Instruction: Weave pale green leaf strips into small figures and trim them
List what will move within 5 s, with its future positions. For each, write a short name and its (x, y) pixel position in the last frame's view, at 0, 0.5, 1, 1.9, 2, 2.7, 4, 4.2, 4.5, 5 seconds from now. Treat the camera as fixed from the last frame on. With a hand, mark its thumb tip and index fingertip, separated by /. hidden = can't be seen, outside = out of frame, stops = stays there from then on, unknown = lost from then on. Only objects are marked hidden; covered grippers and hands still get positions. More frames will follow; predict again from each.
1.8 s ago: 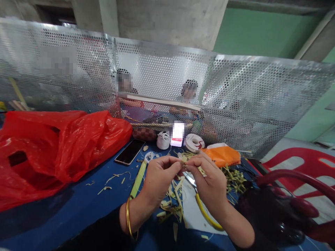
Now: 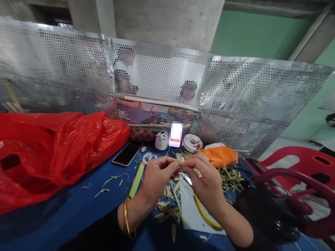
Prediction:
small woven leaf figure: (181, 161) (183, 162) (181, 162) (183, 163) (183, 163) (183, 164) (182, 164) (181, 163) (181, 166) (201, 214)
left hand: (182, 163)/(182, 168) (184, 164)/(185, 166) (182, 162)/(182, 169) (184, 166)/(186, 167) (185, 166)/(186, 166) (184, 163)/(185, 169) (184, 166)/(184, 170) (183, 164)/(182, 170) (185, 169)/(182, 176) (204, 214)/(202, 228)
right hand: (185, 164)/(183, 171) (185, 163)/(189, 169) (188, 166)/(184, 166) (185, 163)/(185, 163) (185, 163)/(185, 164) (188, 163)/(186, 168) (185, 164)/(185, 169) (185, 165)/(183, 166) (186, 170)/(184, 171) (202, 211)/(201, 217)

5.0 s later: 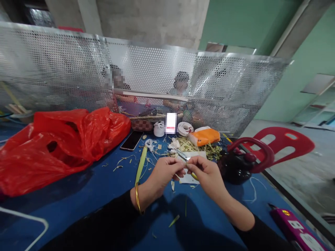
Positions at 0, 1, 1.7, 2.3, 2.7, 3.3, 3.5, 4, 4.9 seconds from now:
small woven leaf figure: (186, 165) (203, 208) (198, 203) (198, 204) (196, 194) (190, 196) (191, 190) (194, 190) (180, 169)
thin white string: (254, 190) (254, 190) (254, 190) (251, 183) (225, 194) (223, 195) (224, 195) (203, 191) (236, 191)
left hand: (188, 163)/(187, 171) (208, 207)/(202, 214) (203, 200)/(198, 209) (202, 201)/(198, 209) (199, 191)/(196, 199) (194, 201)/(195, 208) (192, 189)/(192, 196) (196, 189)/(194, 195) (179, 163)/(180, 168)
right hand: (187, 164)/(187, 167) (207, 204)/(203, 213) (246, 194)/(245, 195) (250, 188)/(251, 193) (221, 181)/(221, 184) (186, 188)/(190, 189) (190, 183)/(190, 189) (200, 172)/(194, 175) (222, 180)/(219, 176)

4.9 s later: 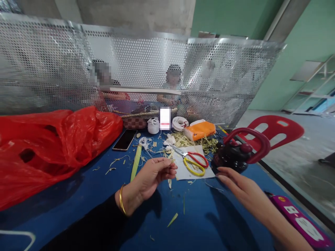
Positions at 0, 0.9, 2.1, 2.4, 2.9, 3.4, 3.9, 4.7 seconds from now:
small woven leaf figure: (175, 167) (181, 177) (182, 175) (182, 176) (186, 170) (185, 159) (167, 149) (165, 154)
short pale green leaf strip: hidden hidden hidden hidden (167, 170) (164, 156) (158, 148) (161, 151)
left hand: (174, 161)/(174, 166) (182, 175)/(180, 181) (182, 175)/(182, 182) (183, 174)/(183, 183) (167, 166)/(167, 168) (168, 156)/(167, 159) (162, 148)/(162, 151) (164, 150)/(164, 160)
right hand: (219, 174)/(216, 170) (178, 176)/(177, 183) (183, 176)/(181, 177) (184, 176)/(183, 178) (187, 169)/(187, 172) (187, 158)/(187, 163) (169, 148)/(172, 152) (168, 152)/(169, 155)

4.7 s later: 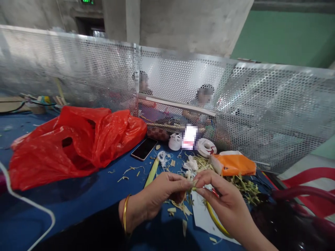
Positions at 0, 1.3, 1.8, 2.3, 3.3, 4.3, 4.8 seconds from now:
short pale green leaf strip: (189, 180) (190, 175) (186, 176) (184, 182) (190, 185) (191, 178) (195, 189)
left hand: (193, 181)/(189, 194) (197, 183)/(191, 180) (193, 181)/(189, 181) (194, 178)/(188, 179) (193, 184)/(197, 184) (194, 183)/(198, 189) (194, 188)/(198, 190)
right hand: (198, 186)/(199, 191) (197, 181)/(198, 185) (194, 182)/(196, 187) (192, 182)/(194, 187) (195, 181)/(193, 183) (195, 184)/(193, 188) (194, 182)/(197, 189)

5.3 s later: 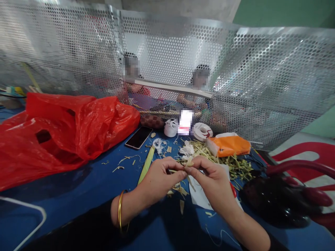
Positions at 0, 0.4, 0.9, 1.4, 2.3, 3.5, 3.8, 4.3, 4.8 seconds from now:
short pale green leaf strip: (189, 178) (188, 178) (183, 177) (184, 177) (183, 180) (182, 182) stops
left hand: (188, 172)/(190, 174) (193, 171)/(191, 175) (188, 166)/(187, 169) (187, 166)/(184, 169) (190, 171)/(188, 176) (188, 171)/(187, 175) (189, 174)/(187, 177) (189, 165)/(186, 172) (190, 170)/(184, 170)
right hand: (187, 166)/(191, 173) (189, 163)/(192, 172) (189, 164)/(190, 166) (190, 168)/(185, 169) (190, 170)/(183, 168) (189, 170)/(185, 172) (189, 172)/(186, 177) stops

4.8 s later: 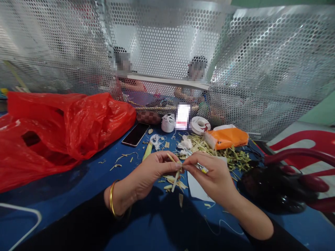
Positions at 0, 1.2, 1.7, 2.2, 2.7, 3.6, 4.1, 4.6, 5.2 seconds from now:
small woven leaf figure: (180, 167) (178, 168) (177, 170) (180, 168) (177, 171) (178, 166) (178, 159) stops
short pale green leaf strip: (176, 178) (173, 179) (172, 180) (176, 171) (173, 178) (174, 173) (176, 167) (178, 170) (176, 167)
left hand: (186, 165)/(181, 165) (181, 169)/(176, 166) (181, 172)/(177, 169) (182, 171)/(179, 170) (178, 169)/(178, 168) (181, 170)/(176, 160) (173, 145)/(172, 154) (181, 164)/(179, 163) (180, 159)/(179, 162)
right hand: (185, 165)/(183, 170) (183, 166)/(178, 158) (186, 167)/(180, 169) (180, 167)/(184, 174) (180, 170)/(175, 153) (181, 166)/(181, 171) (187, 159)/(186, 165) (187, 159)/(186, 165) (186, 161)/(184, 165)

